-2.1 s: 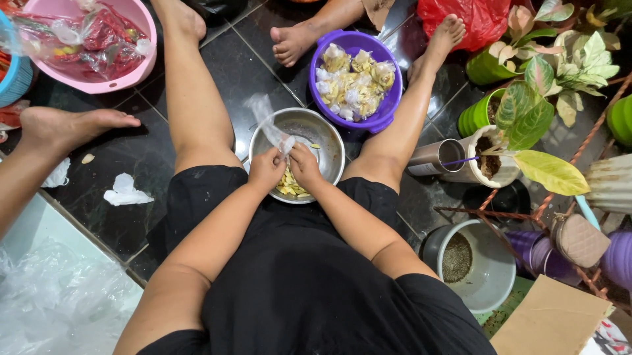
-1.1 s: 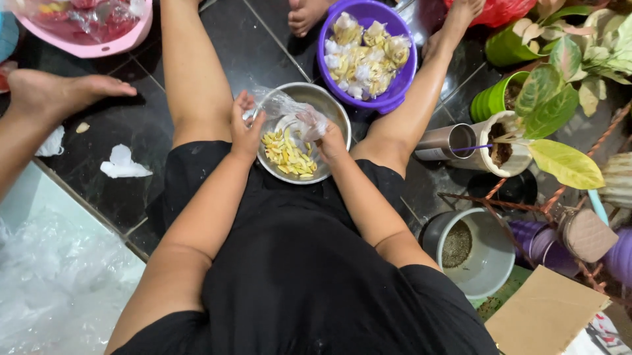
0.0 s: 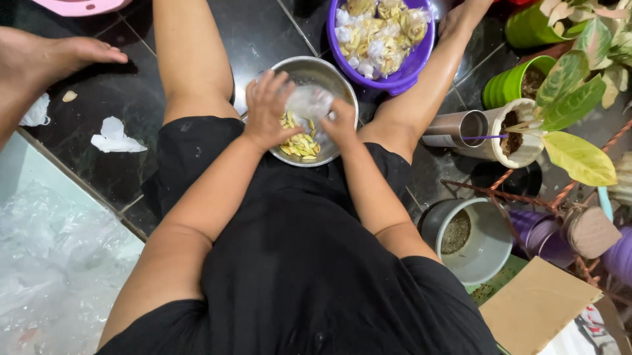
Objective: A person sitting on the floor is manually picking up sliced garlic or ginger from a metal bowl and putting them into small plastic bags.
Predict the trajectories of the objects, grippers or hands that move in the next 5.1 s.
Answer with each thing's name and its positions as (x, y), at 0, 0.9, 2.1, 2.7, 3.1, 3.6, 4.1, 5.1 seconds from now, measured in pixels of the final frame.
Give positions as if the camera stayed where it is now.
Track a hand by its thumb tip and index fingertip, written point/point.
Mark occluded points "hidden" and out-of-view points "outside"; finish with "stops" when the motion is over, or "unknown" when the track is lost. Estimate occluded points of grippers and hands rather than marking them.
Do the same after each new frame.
small clear plastic bag: (308, 103) (284, 124) (281, 128) (285, 126) (286, 127) (293, 126) (288, 125) (285, 121)
handful of yellow slices: hidden hidden hidden hidden hidden (326, 125) (295, 129) (285, 121)
left hand: (308, 124)/(294, 82) (298, 134)/(274, 102) (299, 131)/(279, 104) (298, 128)/(279, 101) (299, 130)/(280, 101) (304, 129)/(288, 102) (307, 134)/(290, 104) (306, 124)/(280, 96)
right hand: (313, 112)/(319, 109) (283, 153)/(288, 128) (291, 143)/(294, 137) (296, 141)/(300, 141) (299, 146)/(301, 140) (324, 138)/(322, 122) (299, 140)/(293, 125) (324, 118)/(317, 112)

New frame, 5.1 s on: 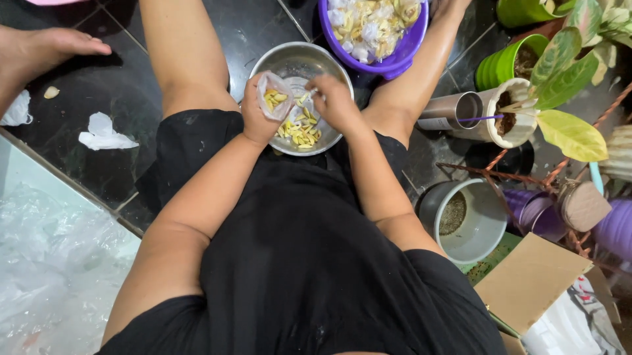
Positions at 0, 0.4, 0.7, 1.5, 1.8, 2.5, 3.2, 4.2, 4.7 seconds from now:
handful of yellow slices: hidden hidden hidden hidden hidden hidden (294, 135) (288, 99) (275, 103)
right hand: (315, 95)/(308, 89) (296, 141)/(299, 118) (296, 142)/(297, 120) (293, 145)/(295, 138) (294, 146)/(297, 139) (299, 148)/(295, 141) (302, 150)/(294, 138) (288, 114)/(279, 91) (315, 75)/(304, 68)

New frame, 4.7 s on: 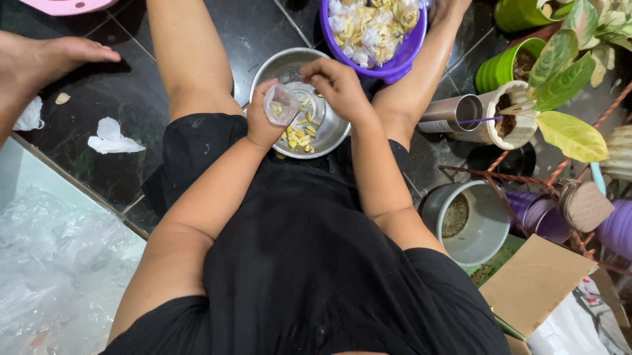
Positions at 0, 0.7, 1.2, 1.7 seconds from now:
small clear plastic bag: (280, 105) (262, 100) (267, 101) (269, 101)
handful of yellow slices: (278, 108) (259, 104) (265, 106) (266, 106)
left hand: (297, 111)/(273, 82) (283, 102)/(251, 75) (287, 103)/(257, 77) (288, 105)/(260, 77)
right hand: (316, 81)/(305, 73) (299, 129)/(282, 112) (300, 142)/(291, 130) (300, 140)/(299, 142)

